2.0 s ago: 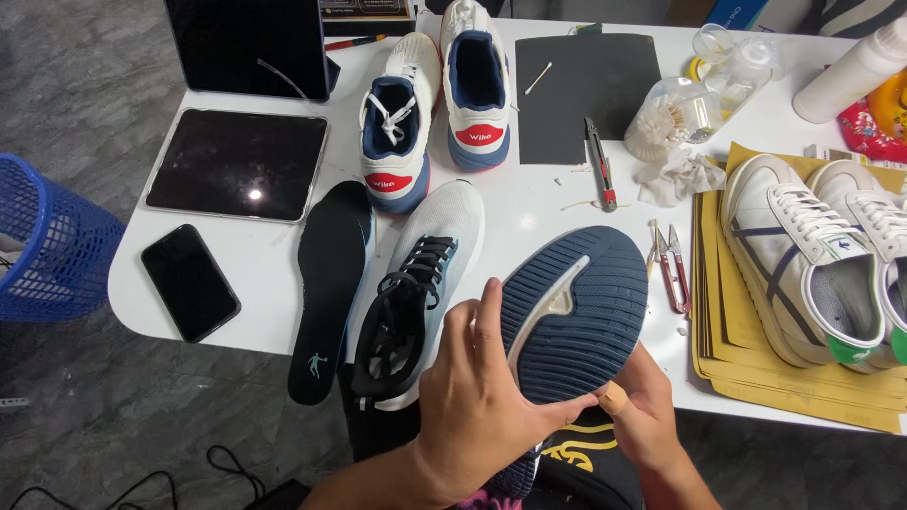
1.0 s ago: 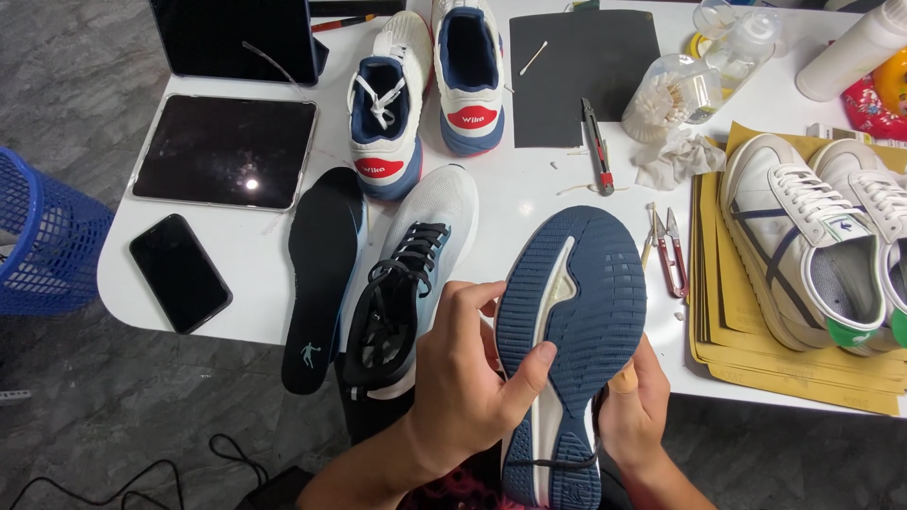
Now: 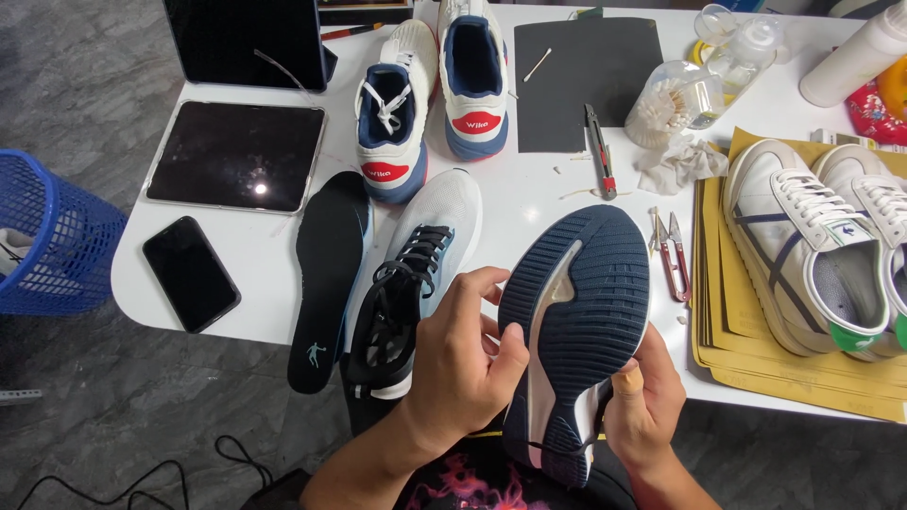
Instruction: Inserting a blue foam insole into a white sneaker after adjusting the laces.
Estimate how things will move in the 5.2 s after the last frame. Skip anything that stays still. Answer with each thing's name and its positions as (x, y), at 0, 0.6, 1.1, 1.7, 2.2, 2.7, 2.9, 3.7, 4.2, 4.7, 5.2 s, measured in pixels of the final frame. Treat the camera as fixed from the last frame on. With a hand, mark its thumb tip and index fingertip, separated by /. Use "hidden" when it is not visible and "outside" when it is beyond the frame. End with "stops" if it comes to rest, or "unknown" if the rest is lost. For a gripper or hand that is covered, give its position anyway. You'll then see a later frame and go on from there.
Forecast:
white and light-blue sneaker with black laces: (570, 347) (568, 350) (572, 342) (568, 337) (583, 337) (581, 335) (586, 337) (573, 312) (573, 316) (578, 297) (557, 265)
left hand: (522, 323)/(500, 271) (521, 307)/(505, 273) (541, 336)/(512, 256) (530, 316)/(509, 257) (492, 308)/(499, 317) (514, 326)/(514, 276) (497, 323)/(519, 279) (578, 333)/(502, 235) (540, 340)/(510, 230) (543, 333)/(511, 233) (561, 349)/(495, 219)
right hand: (624, 360)/(618, 310) (623, 366)/(624, 308) (634, 340)/(616, 298) (625, 350)/(624, 302) (643, 343)/(626, 301) (646, 340)/(625, 301) (648, 335)/(629, 302) (626, 314)/(623, 269) (630, 313)/(624, 271) (631, 291)/(633, 245) (576, 291)/(602, 222)

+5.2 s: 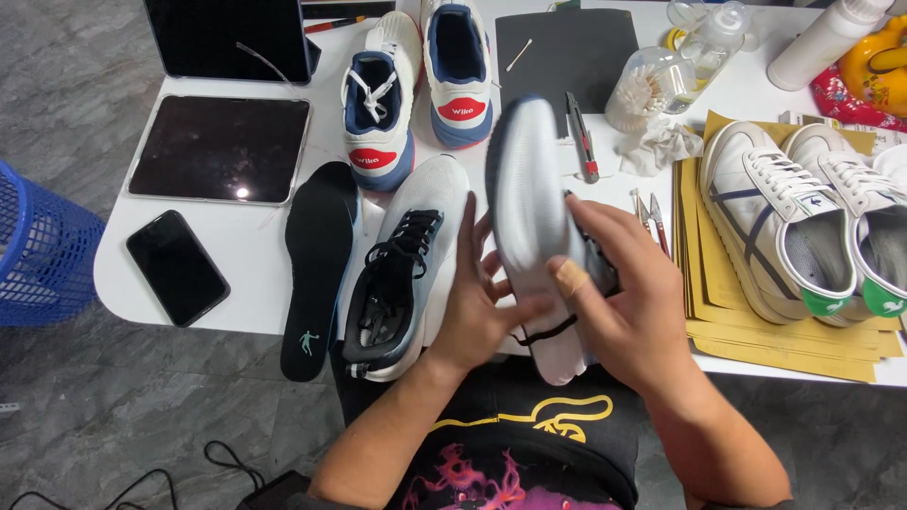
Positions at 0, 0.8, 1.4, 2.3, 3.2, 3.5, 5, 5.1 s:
white and light-blue sneaker with black laces: (546, 241) (538, 281) (536, 293) (532, 272) (528, 287) (527, 295) (529, 310) (529, 311)
left hand: (552, 324)/(484, 201) (497, 285)/(511, 253) (511, 336)/(494, 262) (496, 322)/(491, 303) (513, 299)/(501, 277) (514, 285)/(507, 281) (504, 343)/(495, 353) (505, 345)/(495, 354)
right hand: (565, 264)/(587, 196) (549, 400)/(562, 376) (596, 355)/(607, 324) (657, 336)/(642, 298) (569, 325)/(561, 313) (568, 313)/(553, 314) (569, 365)/(571, 367) (572, 348)/(574, 358)

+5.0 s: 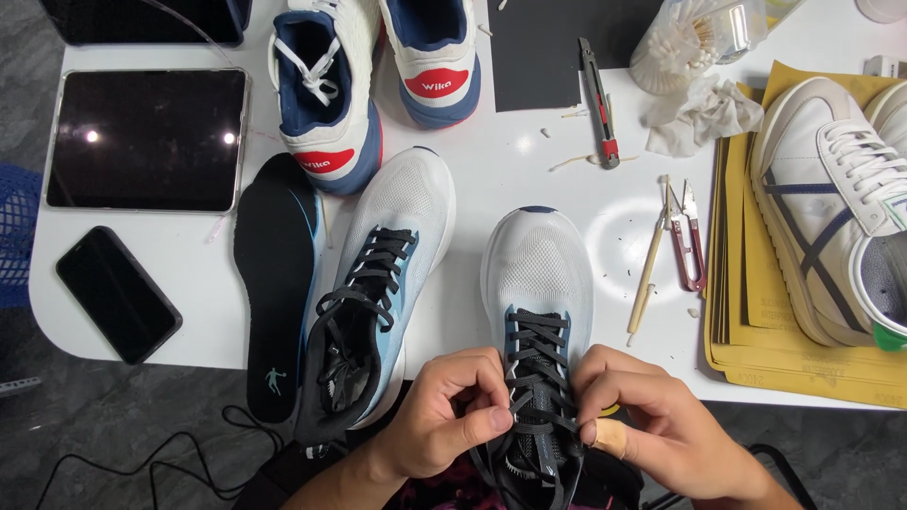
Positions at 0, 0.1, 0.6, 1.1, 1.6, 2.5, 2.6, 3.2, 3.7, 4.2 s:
left hand: (505, 417)/(496, 421) (507, 418)/(494, 422) (499, 413)/(482, 417) (507, 407)/(485, 409) (499, 408)/(484, 409) (503, 407)/(502, 398) (502, 406)/(501, 397) (499, 412)/(495, 399) (497, 411)/(491, 400) (494, 417)/(488, 401)
right hand: (587, 438)/(590, 433) (592, 414)/(594, 420) (590, 422)/(609, 426) (566, 403)/(586, 412) (588, 414)/(588, 415) (589, 431)/(584, 431) (589, 428)/(587, 432) (591, 420)/(592, 427) (589, 419)/(593, 427) (574, 430)/(583, 423)

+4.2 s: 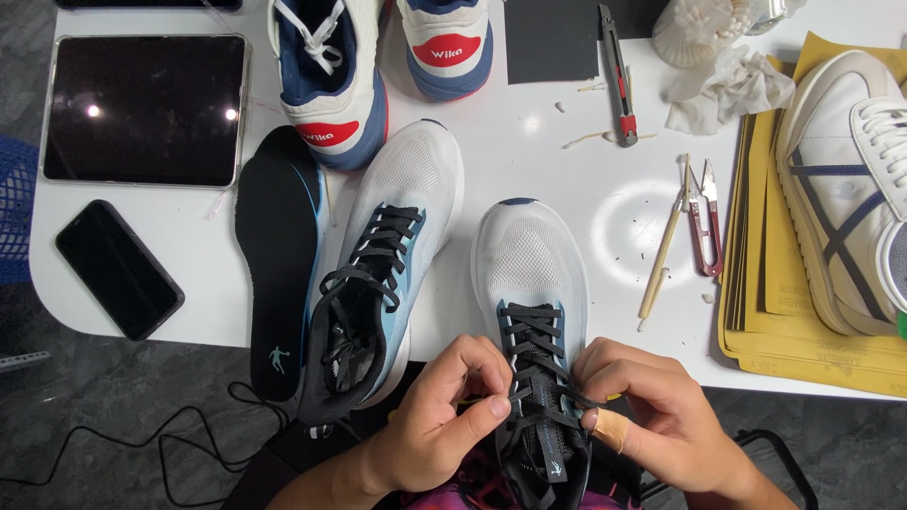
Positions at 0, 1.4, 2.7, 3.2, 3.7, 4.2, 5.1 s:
white and light-blue sneaker with black laces: (536, 357) (538, 351) (537, 350) (535, 352) (527, 352) (540, 347) (555, 348)
left hand: (504, 408)/(498, 392) (492, 386)/(481, 364) (487, 399)/(475, 341) (523, 424)/(510, 400) (522, 426)/(505, 408) (546, 415)/(520, 397) (504, 394)/(493, 391)
right hand: (587, 424)/(596, 416) (636, 385)/(621, 374) (627, 389)/(634, 319) (600, 415)/(604, 334) (593, 410)/(611, 363) (587, 396)/(581, 339) (663, 387)/(658, 368)

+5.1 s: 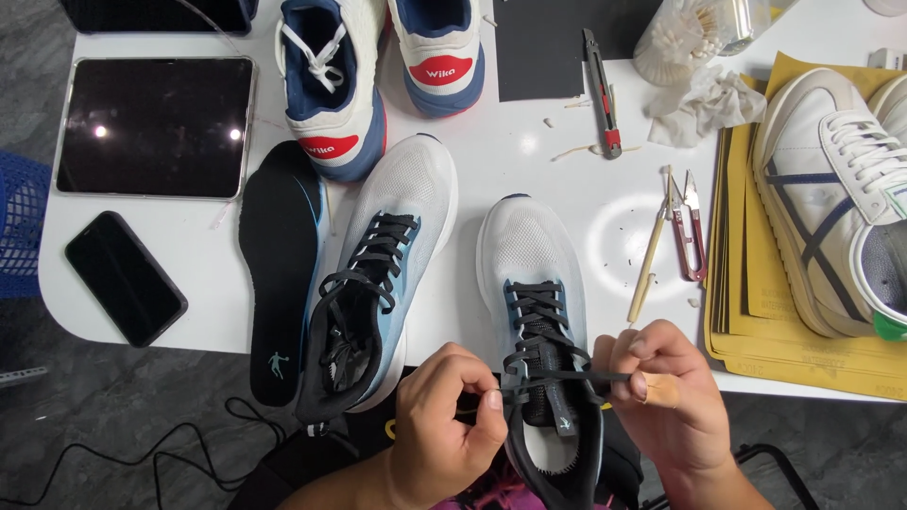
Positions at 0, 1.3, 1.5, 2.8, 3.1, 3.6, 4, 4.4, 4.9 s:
white and light-blue sneaker with black laces: (541, 344) (544, 341) (544, 343) (539, 448) (525, 456) (521, 424) (517, 411) (515, 417) (529, 418)
left hand: (495, 386)/(484, 384) (500, 396)/(496, 365) (501, 425)/(488, 376) (539, 491)/(529, 461) (477, 474)/(435, 373) (481, 449)/(482, 340) (485, 433)/(478, 337) (493, 423)/(478, 332) (529, 407)/(501, 309)
right hand: (643, 379)/(638, 361) (621, 383)/(628, 296) (617, 417)/(622, 330) (556, 499)/(554, 440) (509, 463)/(563, 462) (533, 420)/(566, 483) (700, 253)/(699, 335) (686, 171)/(635, 320) (377, 312)/(439, 388)

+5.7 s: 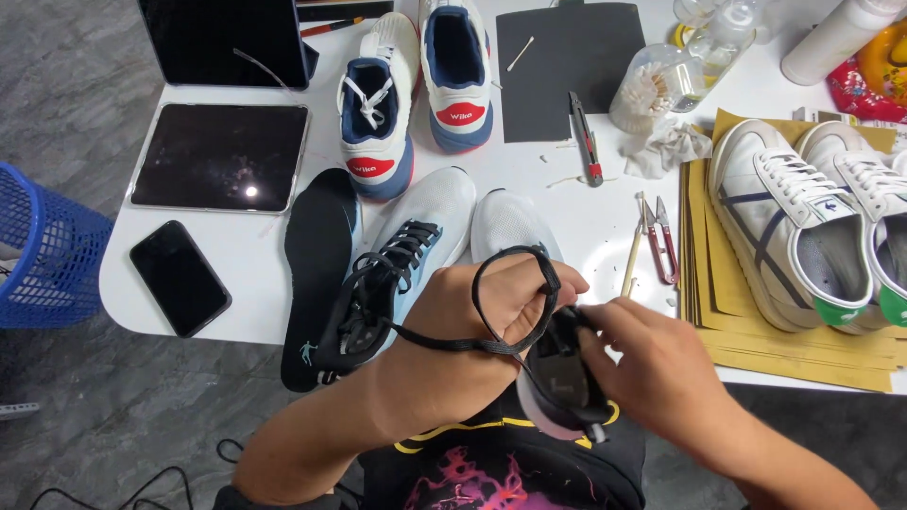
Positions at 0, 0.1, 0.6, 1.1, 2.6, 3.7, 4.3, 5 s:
white and light-blue sneaker with black laces: (539, 312) (550, 315) (581, 332) (567, 309) (587, 338) (580, 327) (591, 334) (587, 326)
left hand: (558, 296)/(571, 287) (566, 296)/(583, 278) (629, 224)/(665, 167) (576, 331)/(574, 310) (588, 321)/(607, 328) (587, 291)/(612, 308) (588, 355)/(638, 292) (608, 364)/(634, 351)
right hand: (571, 346)/(577, 323) (601, 325)/(602, 301) (583, 310)/(596, 302) (678, 201)/(651, 224) (610, 335)/(569, 257) (647, 375)/(627, 318) (580, 416)/(589, 393) (579, 462)/(588, 412)

